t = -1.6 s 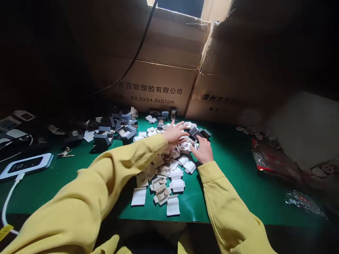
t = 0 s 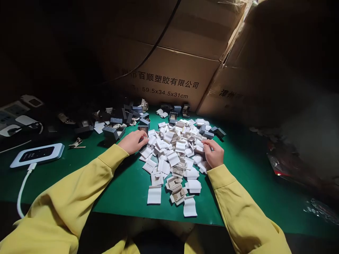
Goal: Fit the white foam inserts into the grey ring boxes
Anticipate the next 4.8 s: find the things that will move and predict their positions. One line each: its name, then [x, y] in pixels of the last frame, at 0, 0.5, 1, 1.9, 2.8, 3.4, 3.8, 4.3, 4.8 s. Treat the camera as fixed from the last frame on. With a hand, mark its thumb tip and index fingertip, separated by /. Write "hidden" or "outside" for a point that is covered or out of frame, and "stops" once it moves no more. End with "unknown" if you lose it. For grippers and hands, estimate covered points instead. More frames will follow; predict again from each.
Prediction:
grey ring box: [143, 131] [147, 128] [152, 155] [146, 135] [179, 142] [173, 138] [178, 143] [180, 145] [182, 146]
white foam insert: hidden hidden hidden hidden [201, 148] [196, 146] [193, 145] [195, 140] [194, 142]
left hand: [148, 139]/[146, 139] [143, 126]/[141, 120] [153, 161]/[162, 149] [144, 130]/[152, 128] [175, 133]/[186, 140] [168, 131]/[182, 137] [174, 135]/[182, 138] [175, 137]/[184, 139] [179, 138]/[185, 140]
right hand: [206, 144]/[201, 144] [204, 145]/[199, 144] [204, 145]/[199, 145] [194, 148]/[194, 145] [206, 144]/[203, 140] [185, 148]/[179, 146] [196, 145]/[195, 144] [197, 142]/[199, 141] [196, 144]/[198, 147]

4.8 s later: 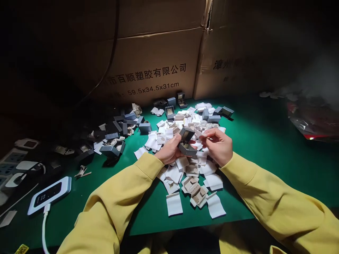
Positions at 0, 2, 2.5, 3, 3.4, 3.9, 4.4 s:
grey ring box: [187, 142] [191, 145] [191, 147] [191, 144] [190, 145] [188, 142] [193, 147]
white foam insert: hidden hidden hidden hidden hidden [207, 130] [194, 140]
right hand: [202, 136]/[206, 138] [193, 148]/[191, 149] [191, 149]/[194, 150] [195, 145]/[192, 144] [221, 135]/[220, 136] [210, 132]/[208, 128] [200, 142]/[195, 140]

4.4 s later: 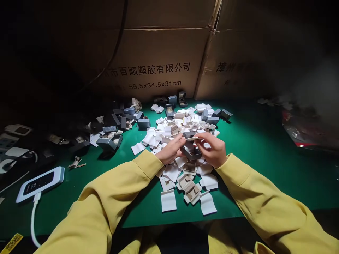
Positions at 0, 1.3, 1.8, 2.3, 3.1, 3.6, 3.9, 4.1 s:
grey ring box: [190, 145] [190, 149] [191, 149] [187, 150] [181, 143] [187, 148] stops
white foam insert: [192, 139] [190, 140] [187, 141] [185, 141] hidden hidden hidden hidden
left hand: [187, 138]/[192, 136] [191, 144]/[191, 141] [191, 144]/[191, 141] [187, 145]/[190, 137] [184, 143]/[182, 131] [191, 146]/[190, 136] stops
right hand: [198, 141]/[193, 139] [195, 142]/[192, 141] [194, 141]/[191, 137] [191, 143]/[187, 134] [190, 142]/[191, 132] [190, 144]/[188, 136] unknown

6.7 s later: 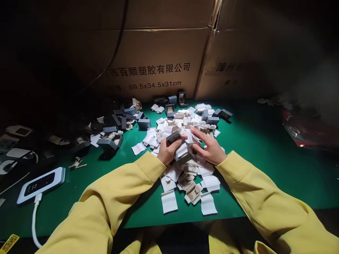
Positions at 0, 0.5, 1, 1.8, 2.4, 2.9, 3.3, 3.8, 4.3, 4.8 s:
grey ring box: [179, 147] [176, 147] [173, 144] [169, 141] [166, 139] [168, 141] [173, 143] stops
white foam insert: hidden [171, 137] [170, 135] [168, 133] [166, 132] [167, 133] [171, 134] stops
right hand: [194, 145]/[189, 130] [193, 147]/[188, 132] [190, 149]/[188, 130] [189, 149]/[189, 134] [196, 141]/[190, 134] [197, 140]/[195, 130] [197, 139]/[198, 127] [196, 139]/[197, 132] [191, 144]/[191, 132] [193, 144]/[190, 131]

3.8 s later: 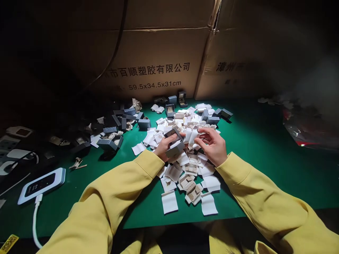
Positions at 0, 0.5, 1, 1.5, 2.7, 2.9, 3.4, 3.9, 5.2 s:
white foam insert: [191, 135] [189, 136] [189, 137] [190, 137] [192, 133] [197, 130] [188, 137] [187, 137] hidden
left hand: [177, 134]/[183, 135] [176, 132]/[183, 134] [176, 131]/[184, 134] [175, 131]/[183, 134] [179, 132]/[184, 130] [182, 134]/[184, 131] [186, 139]/[181, 136] [187, 140]/[183, 137] [185, 136]/[180, 137]
right hand: [196, 139]/[197, 132] [191, 144]/[191, 133] [193, 144]/[190, 131] [192, 145]/[190, 133] [195, 141]/[194, 130] [199, 136]/[199, 126] [191, 147]/[190, 134] [188, 149]/[186, 136] [191, 150]/[182, 146]

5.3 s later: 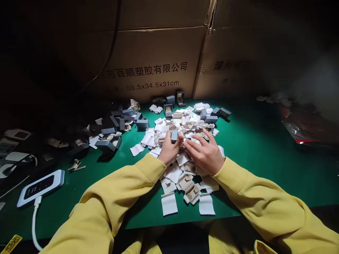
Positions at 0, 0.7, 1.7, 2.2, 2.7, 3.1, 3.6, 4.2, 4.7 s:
left hand: [182, 135]/[179, 136] [186, 140]/[181, 138] [189, 140]/[184, 137] [188, 140]/[183, 138] [188, 138]/[181, 138] [187, 137]/[180, 137] [182, 134]/[179, 136] [185, 137]/[181, 137] [186, 138]/[182, 138]
right hand: [189, 149]/[181, 147] [185, 147]/[185, 140] [187, 150]/[183, 146] [184, 150]/[183, 145] [184, 149]/[182, 143] [184, 151]/[178, 142] [186, 153]/[182, 145] [185, 153]/[180, 144] [184, 155]/[181, 148]

